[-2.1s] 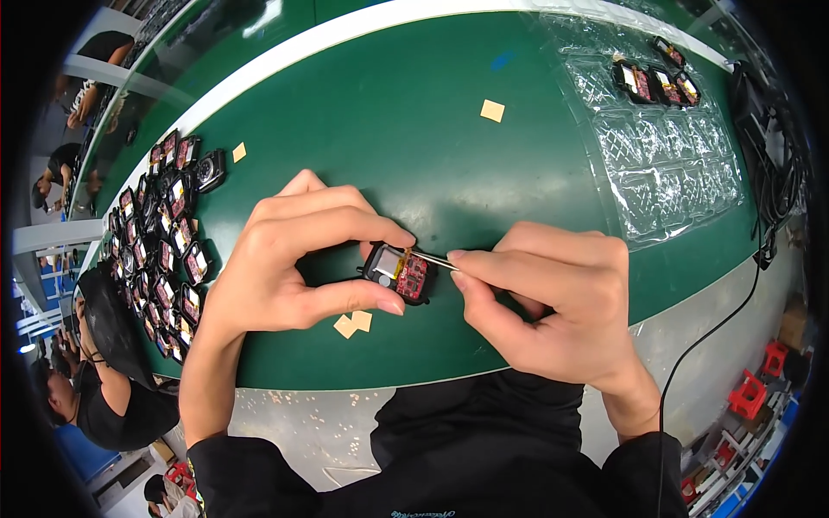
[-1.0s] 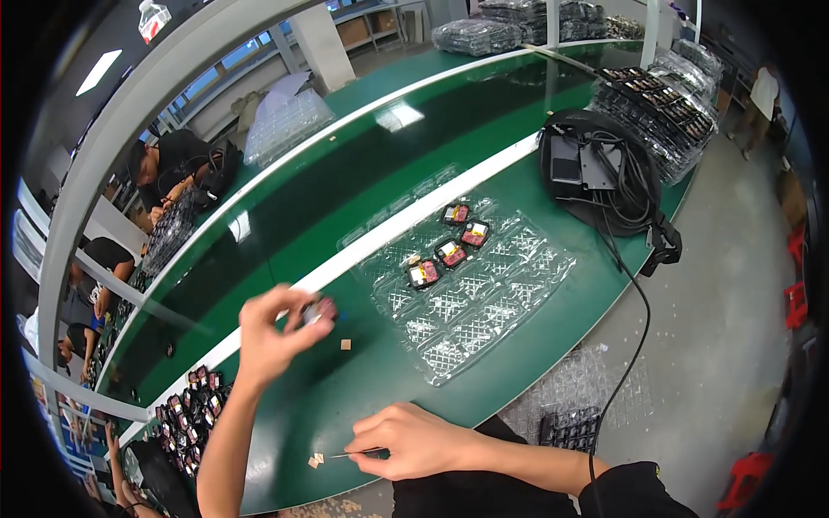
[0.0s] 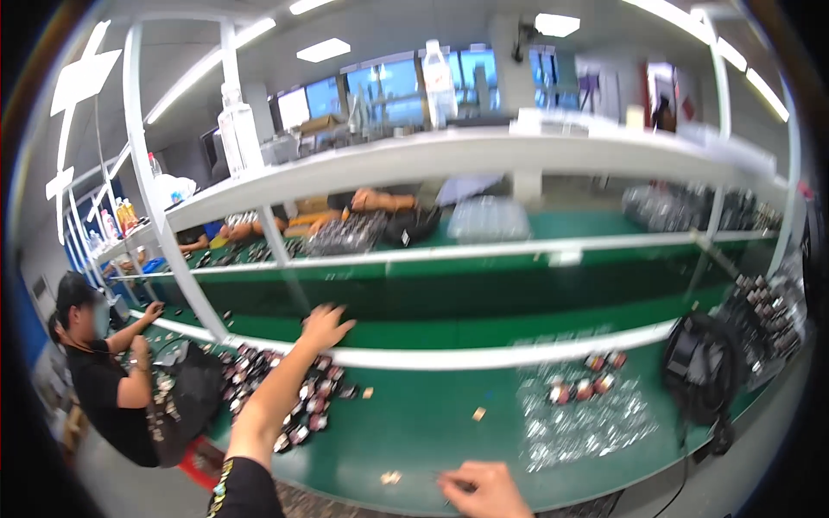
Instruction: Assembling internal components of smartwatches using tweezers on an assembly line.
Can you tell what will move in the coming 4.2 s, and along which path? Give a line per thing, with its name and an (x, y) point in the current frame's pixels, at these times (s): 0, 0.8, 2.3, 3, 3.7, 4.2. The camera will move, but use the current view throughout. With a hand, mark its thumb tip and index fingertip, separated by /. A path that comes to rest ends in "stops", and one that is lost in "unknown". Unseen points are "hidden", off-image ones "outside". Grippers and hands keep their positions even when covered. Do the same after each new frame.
metal tweezers: (456, 483) (460, 480) (471, 464) (468, 462) (459, 458) (466, 462)
open black smartwatch case: hidden (397, 351) (439, 449) stops
left hand: (357, 325)/(348, 308) (405, 375)/(410, 354) (424, 474)/(440, 443) (426, 475)/(436, 441) (426, 473)/(436, 441) (417, 475)/(431, 443)
right hand: (440, 483)/(442, 475) (445, 479)/(448, 474) (464, 464)/(462, 455) stops

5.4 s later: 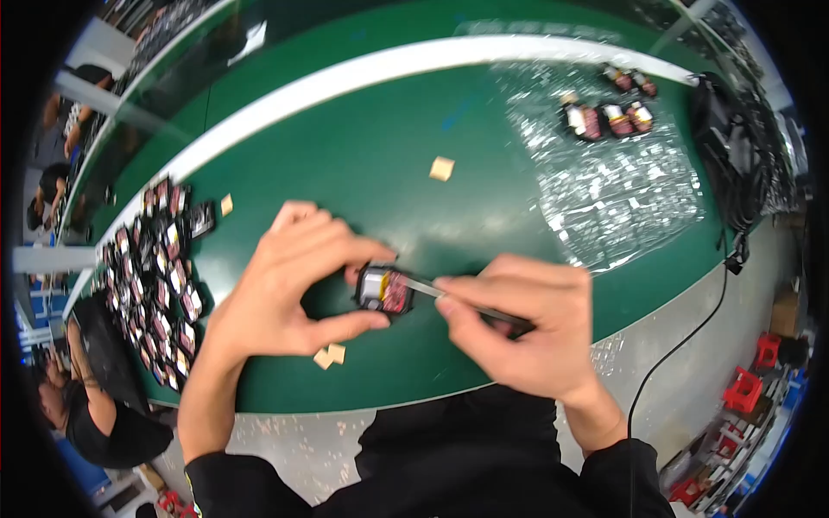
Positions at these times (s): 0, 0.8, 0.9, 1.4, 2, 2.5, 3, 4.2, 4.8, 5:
metal tweezers: (464, 303) (414, 342) (415, 337) (438, 323) (419, 317) (414, 333) (444, 336) (430, 293) (447, 308) (446, 309)
open black smartwatch case: (385, 290) (635, 42) (617, 51) stops
open black smartwatch case: hidden hidden hidden hidden hidden (272, 214) (373, 251) (384, 298) (376, 311) (376, 311)
left hand: (377, 324)/(380, 260) (607, 63)/(605, 38) (591, 53)/(594, 35) (252, 79)/(260, 61) (128, 182)/(127, 165) (270, 241)/(278, 188) (363, 287)/(363, 218) (377, 335)/(371, 269) (367, 365)/(363, 277) (367, 364)/(366, 278)
right hand: (453, 303)/(448, 287) (416, 347)/(402, 333) (407, 348)/(392, 333) (425, 334)/(418, 317) (409, 321)/(400, 302) (405, 352)/(396, 332) (430, 342)/(419, 327) (447, 304)/(432, 283) (445, 309)/(429, 295) (445, 310)/(428, 297)

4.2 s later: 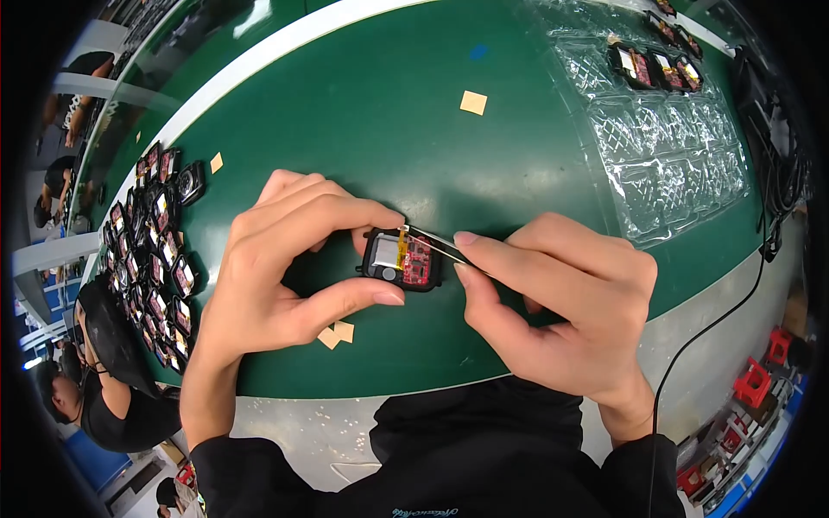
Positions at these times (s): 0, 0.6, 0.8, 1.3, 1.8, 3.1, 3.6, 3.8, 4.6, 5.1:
metal tweezers: (460, 255) (482, 275) (481, 276) (478, 281) (502, 266) (502, 261) (484, 265) (491, 266) (504, 269) (503, 272)
open black smartwatch case: (402, 260) (393, 277) (392, 277) (393, 285) (393, 267) hidden (705, 77) stops
open black smartwatch case: (190, 183) (190, 183) (190, 183) (190, 183) (190, 183) (190, 183) (181, 187) (202, 169) (377, 205) (408, 272)
left hand: (392, 306)/(385, 225) (380, 345)/(376, 235) (381, 343)/(379, 236) (388, 338)/(377, 253) (380, 313)/(378, 237) (667, 62)/(681, 50) (207, 210)/(198, 158) (218, 188)/(214, 145) (367, 237)/(375, 157) (401, 323)/(403, 233)
right hand: (480, 270)/(464, 243) (479, 275)/(459, 258) (478, 277)/(459, 261) (475, 281)/(454, 270) (486, 267)/(480, 249) (480, 264)/(472, 240) (471, 268)/(469, 245) (475, 266)/(473, 243) (482, 269)/(480, 243) (494, 273)/(486, 252)

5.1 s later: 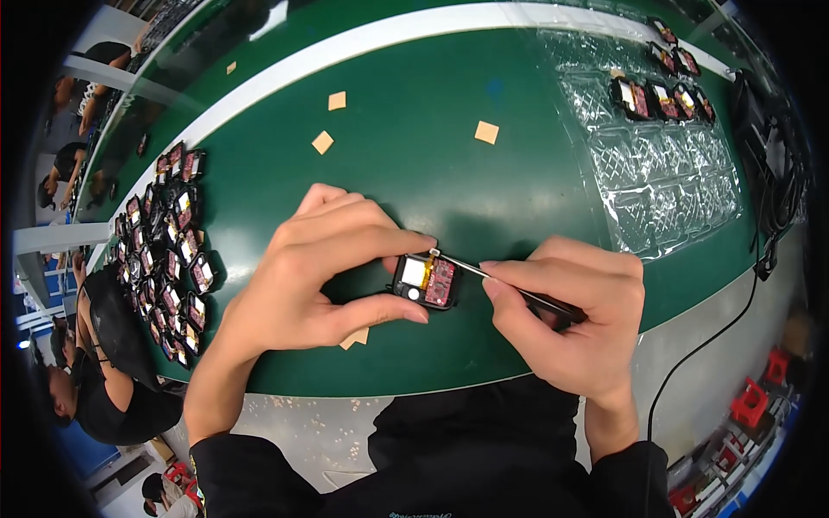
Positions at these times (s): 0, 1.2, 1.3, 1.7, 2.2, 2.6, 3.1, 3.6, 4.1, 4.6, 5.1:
metal tweezers: (508, 284) (474, 271) (471, 276) (483, 289) (480, 291) (482, 291) (511, 286) (510, 331) (448, 326) (477, 323) (472, 329)
open black smartwatch case: (425, 280) (424, 275) (419, 280) (414, 289) (413, 293) (412, 292) (415, 286) (383, 233) (722, 145) stops
open black smartwatch case: (143, 145) (143, 145) (143, 145) (143, 145) (143, 145) (143, 145) (143, 145) (143, 145) (143, 145) (143, 145) (210, 84)
left hand: (413, 327)/(420, 245) (410, 333)/(407, 240) (404, 339)/(405, 242) (398, 351)/(406, 249) (403, 346)/(405, 262) (403, 341)/(406, 262) (399, 326)/(410, 250) (374, 261)/(375, 197) (714, 167)/(722, 130) (545, 22)/(553, 12) (227, 82)/(219, 72)
right hand: (500, 285)/(494, 266) (489, 281)/(475, 259) (492, 284)/(476, 265) (491, 290)/(476, 276) (484, 292)/(471, 279) (487, 293)/(473, 280) (503, 289)/(500, 273) (477, 340)/(471, 331) (448, 338)/(435, 322) (464, 336)/(453, 320) (460, 339)/(448, 324)

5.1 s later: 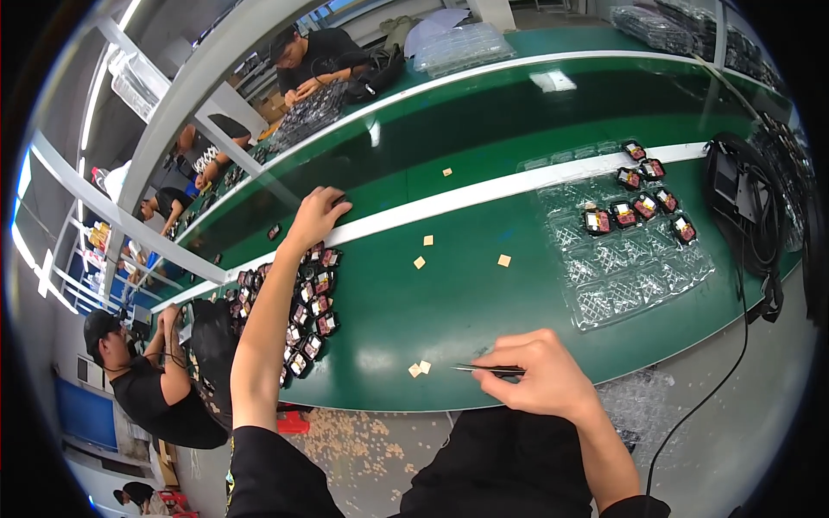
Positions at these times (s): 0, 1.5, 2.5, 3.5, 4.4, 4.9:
metal tweezers: (492, 369) (535, 350) (523, 330) (518, 335) stops
open black smartwatch case: (337, 202) (473, 318) (478, 319) (472, 326) stops
left hand: (354, 207)/(348, 197) (472, 345)/(485, 302) (472, 353)/(480, 306) (460, 362)/(475, 314) (463, 361)/(470, 320) (461, 362)/(471, 320)
right hand: (484, 374)/(478, 366) (532, 353)/(529, 334) (520, 331)/(516, 321) (516, 336)/(511, 327) stops

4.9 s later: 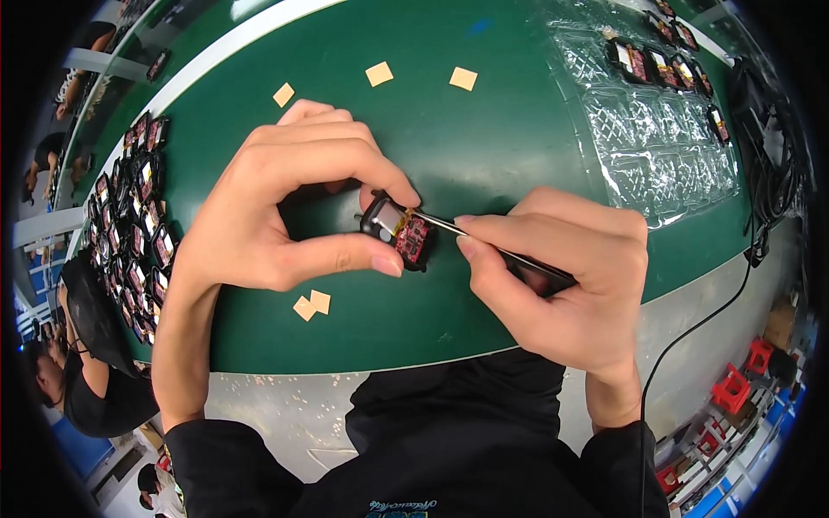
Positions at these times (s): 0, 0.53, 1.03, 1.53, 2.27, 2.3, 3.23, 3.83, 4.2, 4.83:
metal tweezers: (492, 247) (500, 229) (466, 214) (484, 219) (498, 229) (497, 229) (507, 247) (495, 247) (496, 243) (500, 249)
open black smartwatch case: (399, 231) (381, 198) (718, 108) (730, 168) stops
open black smartwatch case: (158, 65) (158, 65) (158, 65) (158, 65) (189, 28) (189, 27) (411, 234) stops
left hand: (386, 287)/(394, 200) (372, 228)/(378, 164) (702, 137)/(710, 85) (669, 83)/(683, 71) (210, 38)/(201, 9) (223, 39)/(214, 4) (394, 278)/(417, 186) (393, 306)/(407, 192) stops
right hand: (484, 243)/(473, 224) (483, 222)/(486, 196) (464, 218)/(458, 198) (473, 225)/(468, 204) (472, 232)/(471, 209) (474, 231)/(473, 208) (492, 244)/(488, 226) (487, 248)/(491, 240) (490, 241)/(478, 227) (489, 240)/(477, 227)

